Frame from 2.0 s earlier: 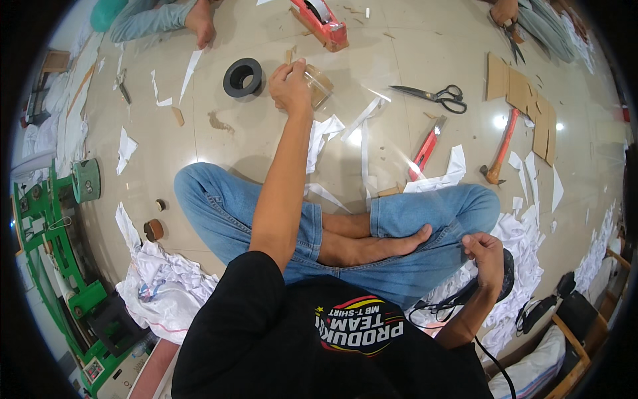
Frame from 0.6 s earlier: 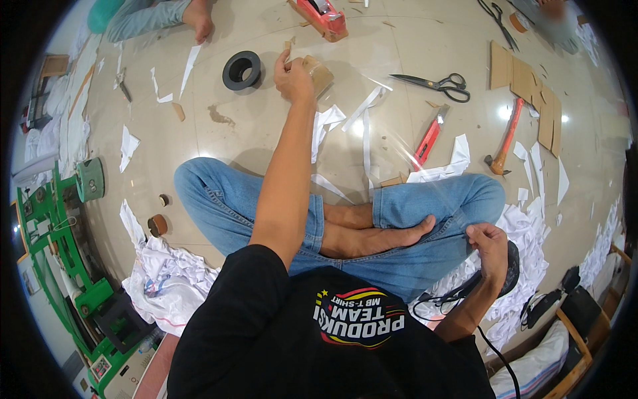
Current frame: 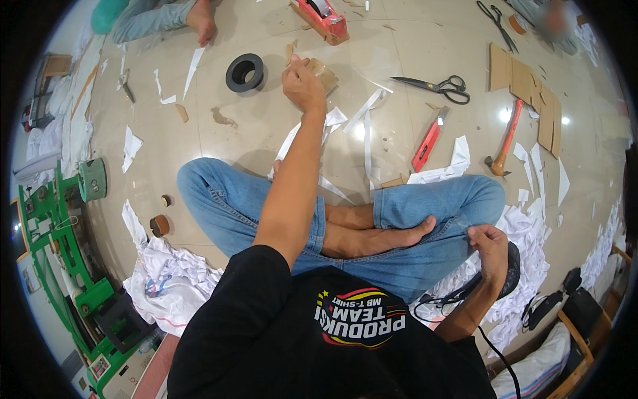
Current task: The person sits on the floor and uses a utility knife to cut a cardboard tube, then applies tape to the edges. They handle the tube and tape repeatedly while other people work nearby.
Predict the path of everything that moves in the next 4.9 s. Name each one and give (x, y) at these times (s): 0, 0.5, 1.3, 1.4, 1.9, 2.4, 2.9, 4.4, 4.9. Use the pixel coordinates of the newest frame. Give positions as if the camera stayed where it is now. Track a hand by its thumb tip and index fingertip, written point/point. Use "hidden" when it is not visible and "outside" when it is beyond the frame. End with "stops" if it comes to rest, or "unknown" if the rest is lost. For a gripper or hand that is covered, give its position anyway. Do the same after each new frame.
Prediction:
short brown cardboard tube: (320, 78) (326, 84) (324, 70) (323, 69) (321, 66) (308, 67) (278, 77) (267, 117) (277, 148)
strip of clear tape: (401, 150) (410, 161) (400, 153) (399, 153) (398, 150) (393, 149) (392, 153) (394, 150) (400, 159)
left hand: (298, 57)/(307, 63) (313, 92)/(303, 66) (325, 90)/(307, 65) (325, 89)/(307, 66) (323, 85)/(303, 66) (319, 85)/(295, 76) (293, 94)/(268, 85) (272, 128)/(274, 115) (258, 162)/(295, 131)
right hand: (471, 228)/(471, 234) (471, 230)/(471, 235) (454, 235)/(454, 239) (452, 234)/(452, 240) (450, 232)/(452, 239) (452, 220)/(454, 227) (482, 230)/(484, 231) (484, 185)/(490, 188) (479, 178)/(484, 179)

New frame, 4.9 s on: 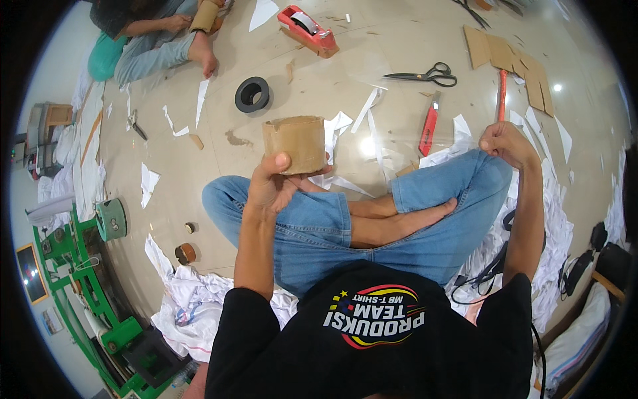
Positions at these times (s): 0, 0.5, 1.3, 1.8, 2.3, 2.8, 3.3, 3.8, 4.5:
short brown cardboard tube: (295, 145) (318, 162) (334, 188) (349, 186) (343, 144) (338, 102) (336, 95) (326, 90) (320, 84)
strip of clear tape: (407, 146) (409, 146) (407, 154) (409, 154) (409, 137) (407, 118) (400, 115) (385, 112) (360, 117)
left hand: (281, 155)/(308, 131) (272, 177)/(340, 139) (270, 200)/(374, 185) (286, 199)/(391, 195) (296, 150)/(378, 133) (316, 96)/(338, 94) (319, 91)/(307, 79) (337, 104)/(317, 78) (322, 104)/(304, 84)
right hand: (481, 144)/(486, 145) (471, 136)/(476, 137) (457, 133)/(457, 131) (447, 135)/(447, 133) (450, 131)/(451, 130) (456, 129)/(460, 131) (447, 132)/(451, 136) (427, 130)/(431, 134) (387, 146)/(386, 147)

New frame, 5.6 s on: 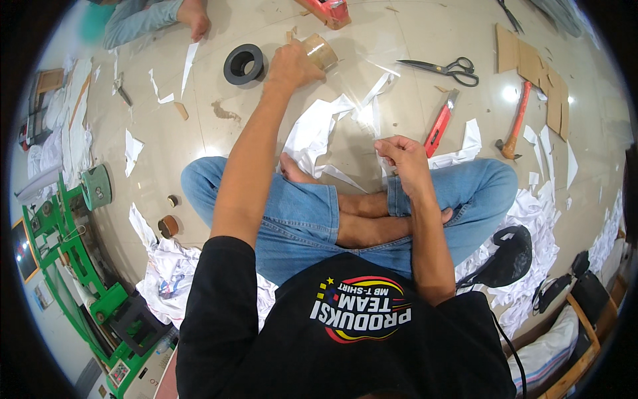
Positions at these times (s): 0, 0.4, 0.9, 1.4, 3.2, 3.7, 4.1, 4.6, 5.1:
short brown cardboard tube: (318, 53) (318, 55) (303, 71) (290, 96) (347, 225) (342, 173) (360, 166) (363, 164) (358, 157)
strip of clear tape: (354, 103) (354, 101) (356, 120) (357, 143) (381, 202) hidden hidden hidden hidden
left hand: (321, 77)/(298, 57) (319, 78)/(302, 66) (314, 94)/(294, 83) (303, 120)/(288, 106) (323, 227)/(369, 241) (363, 186)/(347, 165) (360, 155)/(361, 133) (320, 137)/(360, 123) (338, 163)/(366, 120)
right hand: (376, 145)/(377, 149) (379, 139)/(379, 142) (391, 156)/(391, 156) (402, 180)/(402, 178) (391, 212)/(370, 175) (398, 211)/(385, 184) (379, 182)/(379, 163) (374, 177)/(379, 124) (362, 173)/(358, 138)

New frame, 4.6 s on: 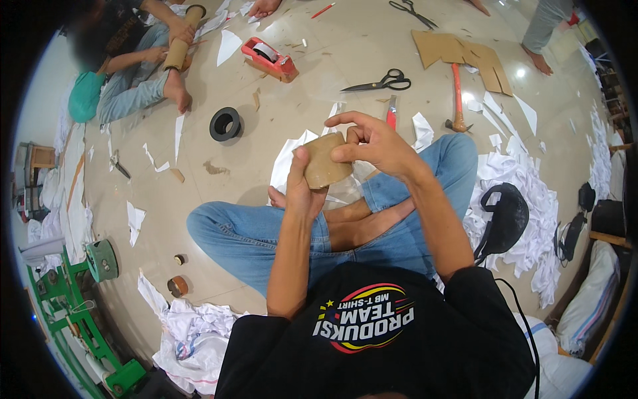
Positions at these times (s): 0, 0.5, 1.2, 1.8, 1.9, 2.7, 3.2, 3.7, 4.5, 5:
short brown cardboard tube: (327, 161) (322, 158) (309, 157) (318, 156) (305, 154) (299, 154) (304, 150) (301, 149) (277, 125) (275, 124)
left hand: (290, 147)/(319, 137) (305, 157)/(323, 134) (327, 180)/(309, 127) (348, 170)/(307, 133) (337, 172)/(303, 130) (322, 161)/(292, 134) (330, 151)/(296, 136) (325, 154)/(296, 132) (294, 139)/(261, 113) (294, 137)/(256, 118)
right hand: (334, 159)/(330, 128) (326, 162)/(322, 150) (316, 198)/(312, 142) (310, 176)/(324, 135) (309, 180)/(318, 135) (307, 181)/(318, 135) (305, 171)/(321, 131) (314, 185)/(323, 135) (335, 169)/(342, 139) (334, 172)/(339, 145)

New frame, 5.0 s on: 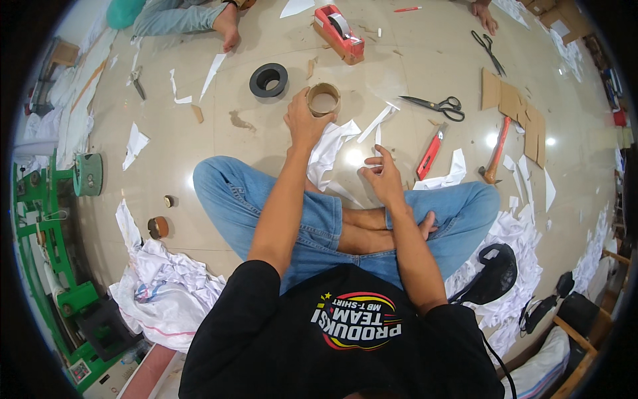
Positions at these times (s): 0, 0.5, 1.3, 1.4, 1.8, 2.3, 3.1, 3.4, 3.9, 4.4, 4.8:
long narrow white fabric strip: (378, 127) (378, 127) (378, 127) (378, 127) (378, 127) (378, 127) (377, 128) (368, 151) stops
left hand: (335, 120)/(304, 87) (340, 130)/(297, 95) (319, 126)/(300, 88) (321, 125)/(303, 88) (325, 128)/(308, 88) (325, 132)/(305, 92) (325, 135)/(303, 93) (325, 135)/(305, 95) (325, 135)/(305, 95) (326, 127)/(309, 91) (327, 128)/(308, 91)
right hand: (362, 171)/(376, 147) (370, 162)/(371, 169) (360, 170)/(364, 162) (362, 170)/(365, 162) (364, 170)/(368, 163) (363, 171)/(366, 164) (370, 143)/(375, 145) (370, 162)/(372, 164) (375, 151)/(378, 151) (378, 152)/(383, 148) (379, 153)/(384, 147)

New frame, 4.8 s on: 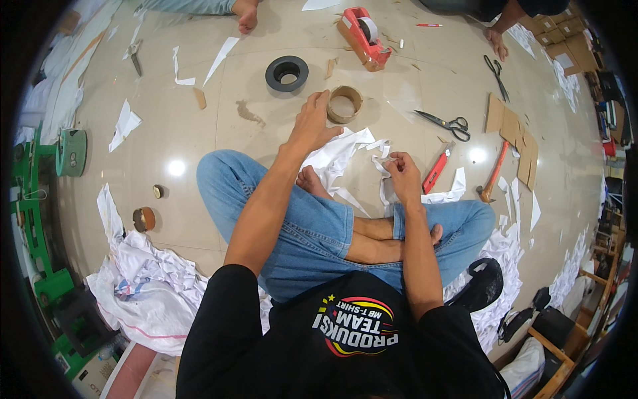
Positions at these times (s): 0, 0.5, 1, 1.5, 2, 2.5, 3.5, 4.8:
short brown cardboard tube: (344, 105) (344, 105) (344, 105) (344, 105) (348, 109) (370, 116) (373, 120) (373, 120)
left hand: (339, 132)/(325, 91) (337, 139)/(324, 97) (337, 139)/(321, 94) (333, 141)/(320, 105) (334, 144)/(320, 103) (337, 145)/(324, 102) (339, 139)/(323, 100) (341, 135)/(325, 97)
right hand: (387, 163)/(391, 157) (391, 163)/(394, 157) (388, 164)/(392, 157) (384, 164)/(387, 157) (352, 112)/(362, 91) (361, 119)/(372, 94) (369, 62)/(386, 40) (389, 86)/(396, 78)

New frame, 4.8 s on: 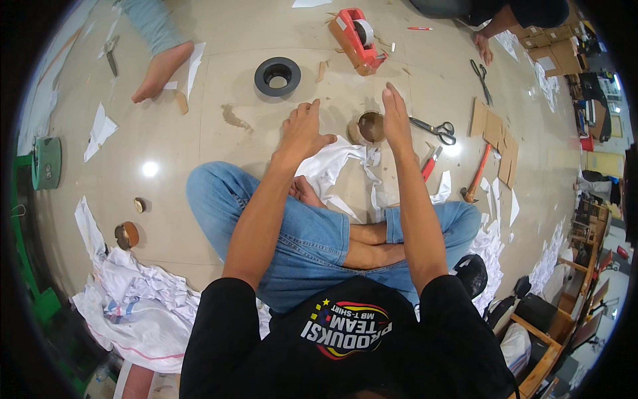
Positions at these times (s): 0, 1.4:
left hand: (332, 142)/(315, 102) (370, 152)/(358, 99)
right hand: (384, 94)/(389, 84) (390, 143)/(372, 127)

